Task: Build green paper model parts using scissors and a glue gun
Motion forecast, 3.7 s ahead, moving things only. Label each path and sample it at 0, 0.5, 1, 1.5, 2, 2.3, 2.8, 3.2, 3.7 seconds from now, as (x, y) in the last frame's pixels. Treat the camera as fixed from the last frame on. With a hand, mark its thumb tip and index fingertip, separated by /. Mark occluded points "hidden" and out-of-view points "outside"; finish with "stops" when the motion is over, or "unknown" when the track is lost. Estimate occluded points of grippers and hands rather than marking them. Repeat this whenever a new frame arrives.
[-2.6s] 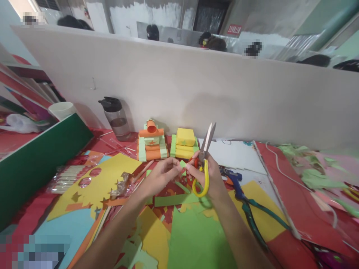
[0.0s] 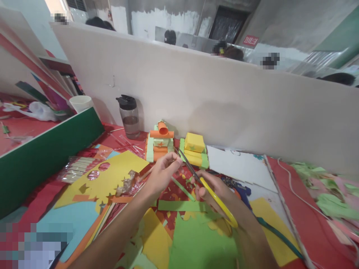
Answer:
yellow-handled scissors: (204, 182) (203, 182) (203, 181) (202, 181) (202, 181) (201, 181) (208, 172) (210, 171) (211, 169)
small green paper cutout: (182, 158) (182, 158) (182, 158) (181, 158) (181, 158) (181, 158) (189, 168) (193, 174) (195, 171)
left hand: (184, 160)/(180, 165) (184, 160)/(180, 165) (182, 159)/(180, 167) (182, 158)/(178, 167) (183, 159)/(178, 168) (184, 159)/(179, 167) (192, 169)/(185, 175) (192, 171)/(189, 177) (195, 170)/(190, 174)
right hand: (191, 189)/(190, 182) (190, 187)/(192, 183) (191, 184)/(192, 183) (195, 182)/(192, 184) (197, 183)/(190, 183) (192, 181)/(189, 183) (192, 176)/(198, 170) (193, 176)/(200, 168) (196, 172)/(203, 166)

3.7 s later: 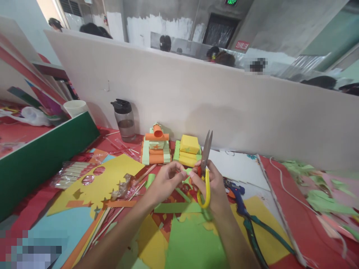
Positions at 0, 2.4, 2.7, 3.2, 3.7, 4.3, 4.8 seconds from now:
yellow-handled scissors: (204, 170) (194, 185) (194, 184) (194, 184) (194, 183) (192, 182) (191, 182)
small green paper cutout: (188, 173) (174, 161) stops
left hand: (189, 171)/(184, 175) (173, 162)/(171, 166) (173, 162)/(172, 167) (174, 162)/(172, 167) (178, 163)/(174, 169) (177, 160)/(172, 170) (176, 161)/(172, 171)
right hand: (190, 173)/(196, 167) (185, 186)/(184, 188) (185, 188)/(186, 189) (183, 187)/(187, 190) (187, 183)/(183, 184) (182, 185)/(181, 186) (183, 183)/(181, 186)

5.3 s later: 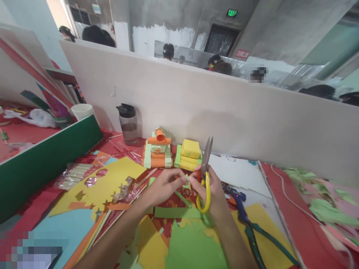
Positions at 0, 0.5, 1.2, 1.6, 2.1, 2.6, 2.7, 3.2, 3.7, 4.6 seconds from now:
yellow-handled scissors: (204, 175) (206, 176) (204, 184) (201, 217) (211, 240) outside stops
small green paper cutout: (187, 179) (188, 181) (173, 177) (170, 179) (173, 193) (171, 200) (171, 203) (169, 210) (167, 210) (189, 200)
green paper tube: (151, 184) (151, 184) (151, 184) (151, 184) (151, 184) (151, 184) (151, 184) hidden hidden (168, 200)
left hand: (189, 177)/(185, 186) (185, 175)/(184, 177) (172, 178)/(174, 180) (164, 180)/(168, 183) (172, 197)/(170, 199) (170, 206)/(166, 201) (171, 208)/(167, 206) (170, 217)/(167, 212) unknown
right hand: (189, 176)/(196, 171) (189, 178)/(196, 171) (190, 186)/(192, 177) (203, 215)/(196, 205) (212, 241)/(205, 226) (189, 220)/(188, 205) (172, 218)/(172, 202) (167, 218)/(169, 208) (168, 217)/(169, 207) (190, 202)/(188, 201)

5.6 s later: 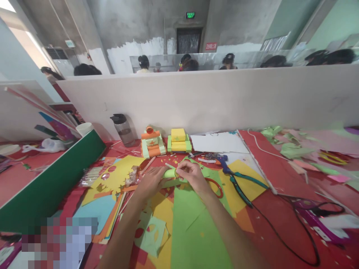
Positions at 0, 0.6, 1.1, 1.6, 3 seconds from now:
green paper tube: (170, 173) (158, 164) (158, 170) hidden (169, 175)
left hand: (168, 178)/(170, 170) (160, 166)/(161, 160) (159, 167)/(156, 159) unknown
right hand: (176, 170)/(177, 171) (179, 167)/(181, 168) (170, 179)/(171, 179) (166, 180)/(168, 181) (179, 171)/(181, 168)

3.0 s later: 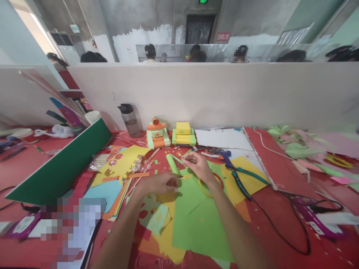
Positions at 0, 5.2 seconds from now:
right hand: (183, 161)/(185, 159) (180, 168)/(180, 168)

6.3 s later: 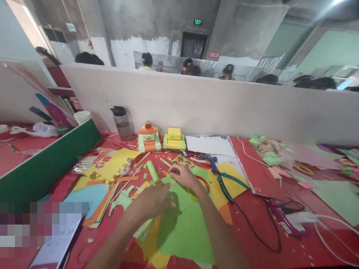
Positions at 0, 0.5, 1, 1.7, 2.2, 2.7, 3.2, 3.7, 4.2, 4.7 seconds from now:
green paper rectangle: (176, 199) (174, 191) (173, 182) (165, 174) (169, 181) (165, 180) (165, 170) (170, 164) (166, 165) (165, 164)
thin green paper stick: (165, 162) (165, 162) (165, 162) (165, 162) (165, 162) (163, 158) (168, 152) (176, 149) (171, 150) (170, 149)
left hand: (171, 203)/(169, 192) (171, 200)/(169, 194) (168, 177)/(167, 175) (159, 170)/(156, 176) (165, 178)/(161, 180) (153, 176)/(159, 175) (157, 163)/(158, 164) (161, 170)/(160, 174) (161, 171)/(160, 174) (164, 173)/(165, 167)
right hand: (171, 174)/(169, 174) (178, 171)/(173, 170) (180, 165)/(179, 162) (190, 172)/(185, 172) (180, 164)/(179, 164) (169, 162)/(166, 160) (170, 161)/(171, 163) (175, 156)/(176, 158) (171, 158)/(171, 160) (170, 151)/(166, 144)

